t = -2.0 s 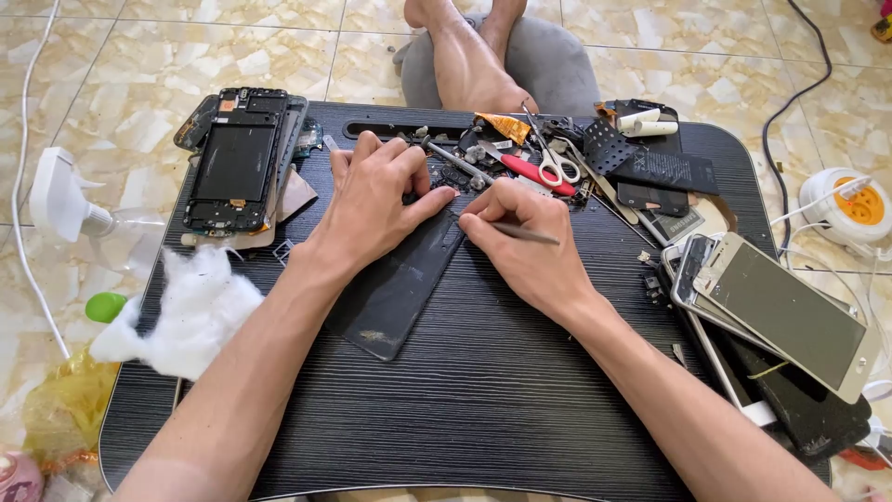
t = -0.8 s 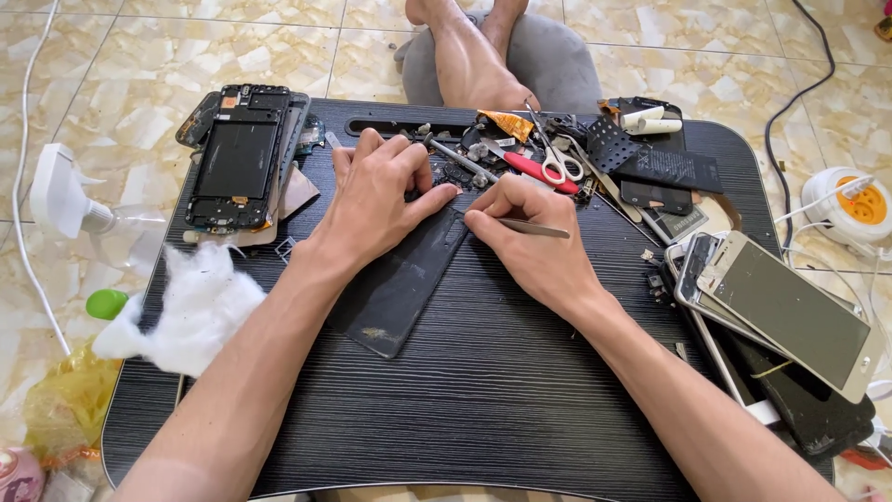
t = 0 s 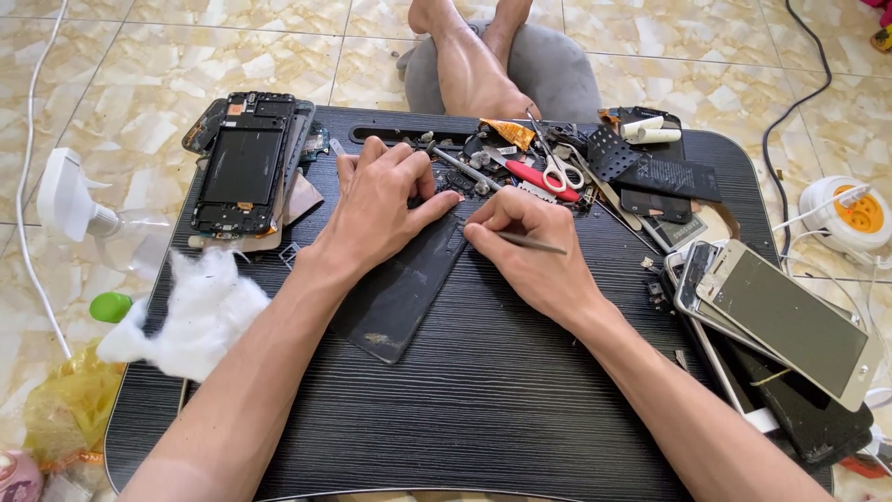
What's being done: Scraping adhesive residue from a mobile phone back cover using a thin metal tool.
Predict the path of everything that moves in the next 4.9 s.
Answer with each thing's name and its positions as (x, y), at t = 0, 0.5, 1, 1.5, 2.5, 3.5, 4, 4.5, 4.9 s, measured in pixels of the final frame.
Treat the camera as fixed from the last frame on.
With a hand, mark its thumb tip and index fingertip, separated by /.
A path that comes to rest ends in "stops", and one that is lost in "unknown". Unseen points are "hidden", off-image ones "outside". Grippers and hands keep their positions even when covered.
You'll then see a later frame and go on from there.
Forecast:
metal tweezers: (516, 240) (513, 238) (514, 243) (515, 243) (509, 242) (500, 238) (503, 243) (522, 238) (566, 239)
right hand: (470, 231)/(483, 242) (468, 232)/(482, 241) (466, 240)/(482, 248) (466, 239)/(479, 247) (466, 237)/(475, 245) (471, 230)/(481, 239) (468, 231)/(482, 243) (487, 215)/(498, 212) (544, 202)/(551, 194)

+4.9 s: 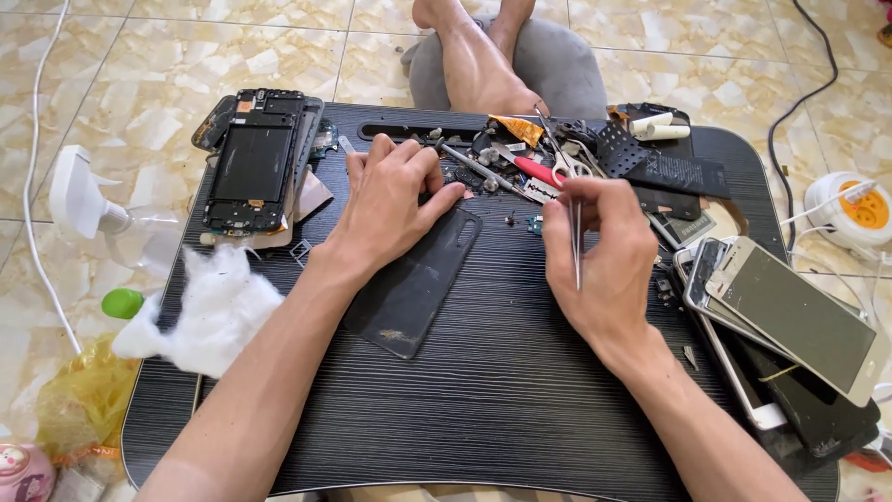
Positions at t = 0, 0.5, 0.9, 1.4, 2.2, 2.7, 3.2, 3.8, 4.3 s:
metal tweezers: (576, 234) (596, 191) (542, 233) (573, 225) (530, 231) (548, 217) (514, 227) (544, 221) (515, 216)
small gray cotton wad: (491, 185) (491, 185) (491, 185) (491, 185) (492, 183) (497, 165) (462, 175) (453, 156) (461, 172)
left hand: (462, 189)/(432, 196) (461, 188)/(435, 194) (460, 190)/(433, 193) (463, 187)/(435, 194) (451, 171)/(441, 182) (454, 186)/(453, 175) (473, 181)/(476, 172) (459, 159)/(469, 155) (475, 179)/(470, 174)
right hand: (553, 197)/(560, 189) (581, 174)/(594, 174) (520, 209)/(518, 206) (560, 199)/(559, 191) (511, 217)/(510, 211) (526, 202)/(524, 193) (494, 215)/(491, 209) (521, 200)/(525, 192) (493, 213)/(506, 197)

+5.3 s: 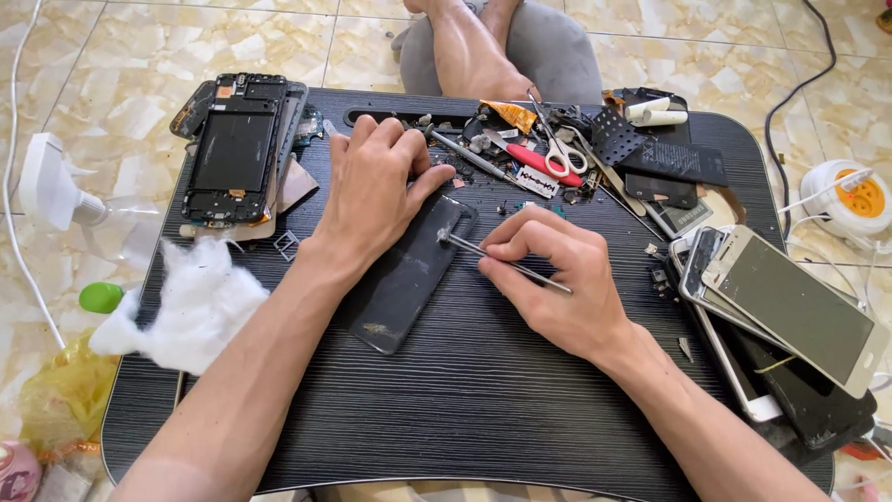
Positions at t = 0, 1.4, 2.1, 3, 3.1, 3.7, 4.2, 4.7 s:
metal tweezers: (507, 264) (507, 249) (509, 254) (524, 238) (507, 255) (510, 239) (501, 240) (494, 235)
small gray cotton wad: (443, 236) (443, 225) (456, 218) (462, 203) (443, 229) (453, 204) (450, 207) (446, 199)
left hand: (452, 168)/(421, 174) (467, 204)/(428, 188) (460, 184)/(429, 189) (455, 179)/(428, 186) stops
right hand: (484, 254)/(496, 267) (486, 247)/(492, 240) (492, 238)/(506, 259) (501, 226)/(517, 241) (483, 249)/(497, 261) (488, 228)/(500, 240) (483, 230)/(495, 241) (477, 226)/(489, 238)

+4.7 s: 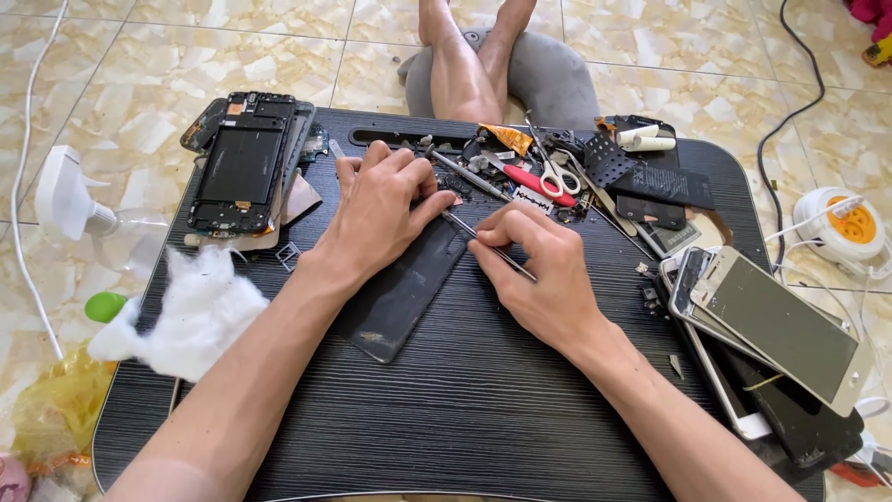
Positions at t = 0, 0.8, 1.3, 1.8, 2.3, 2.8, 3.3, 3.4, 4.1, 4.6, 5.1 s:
metal tweezers: (492, 248) (512, 260) (495, 294) (514, 288) (522, 272) (512, 288) (523, 276) (520, 279) (501, 317) (492, 329) (538, 209)
small gray cotton wad: (446, 213) (458, 228) (428, 278) (449, 266) (459, 249) (446, 276) (454, 260) (461, 252) (435, 294) (421, 320) (463, 171)
left hand: (453, 195)/(429, 202) (454, 192)/(430, 200) (455, 193)/(431, 200) (457, 192)/(431, 202) (457, 192)/(431, 200) (456, 194)/(426, 199) (453, 191)/(426, 198) (455, 191)/(426, 198) (455, 193)/(427, 199) (455, 193)/(429, 202) (450, 207)/(454, 180)
right hand: (476, 239)/(487, 251) (495, 250)/(509, 267) (469, 291)/(494, 304) (489, 278)/(510, 299) (501, 262)/(522, 281) (486, 281)/(503, 303) (495, 269)/(514, 288) (497, 271)/(518, 290) (474, 310)/(502, 327) (462, 325)/(488, 344) (517, 203)/(530, 205)

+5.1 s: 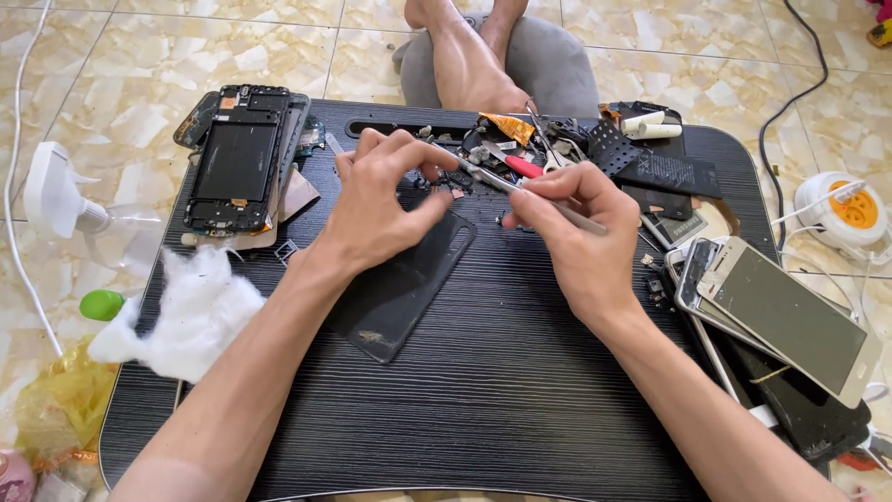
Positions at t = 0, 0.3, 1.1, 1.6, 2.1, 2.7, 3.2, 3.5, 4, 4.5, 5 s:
metal tweezers: (539, 201) (529, 205) (518, 259) (507, 257) (509, 261) (526, 267) (534, 267) (538, 260) stops
small gray cotton wad: (461, 163) (456, 175) (475, 212) stops
left hand: (449, 200)/(453, 172) (450, 175)/(455, 175) (447, 184)/(429, 184) (450, 186)/(426, 187) (451, 185)/(427, 191) (448, 181)/(430, 191) (448, 180)/(428, 189) (447, 181)/(429, 191) (447, 181)/(427, 189) (447, 180)/(427, 189) (477, 206)/(438, 196)
right hand: (518, 195)/(531, 197) (505, 200)/(513, 198) (485, 262)/(496, 255) (467, 249)/(481, 254) (470, 258)/(484, 265) (487, 264)/(501, 275) (493, 256)/(509, 275) (499, 248)/(514, 266) stops

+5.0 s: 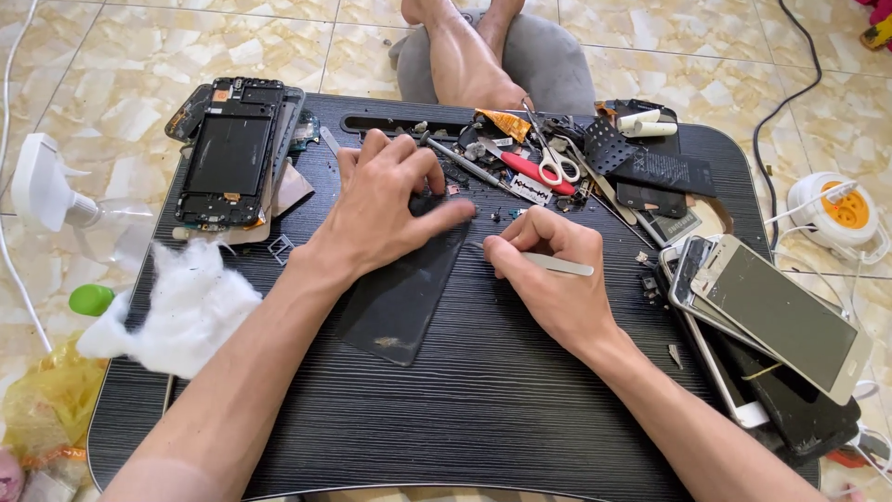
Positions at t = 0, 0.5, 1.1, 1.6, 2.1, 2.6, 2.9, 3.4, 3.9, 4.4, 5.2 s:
right hand: (493, 244)/(506, 267) (494, 245)/(504, 270) (488, 246)/(503, 272) (488, 244)/(504, 271) (491, 237)/(504, 265) (493, 239)/(506, 267) (492, 231)/(505, 260) (494, 229)/(502, 260) (488, 238)/(503, 272) (482, 259)/(501, 293) (489, 245)/(506, 280)

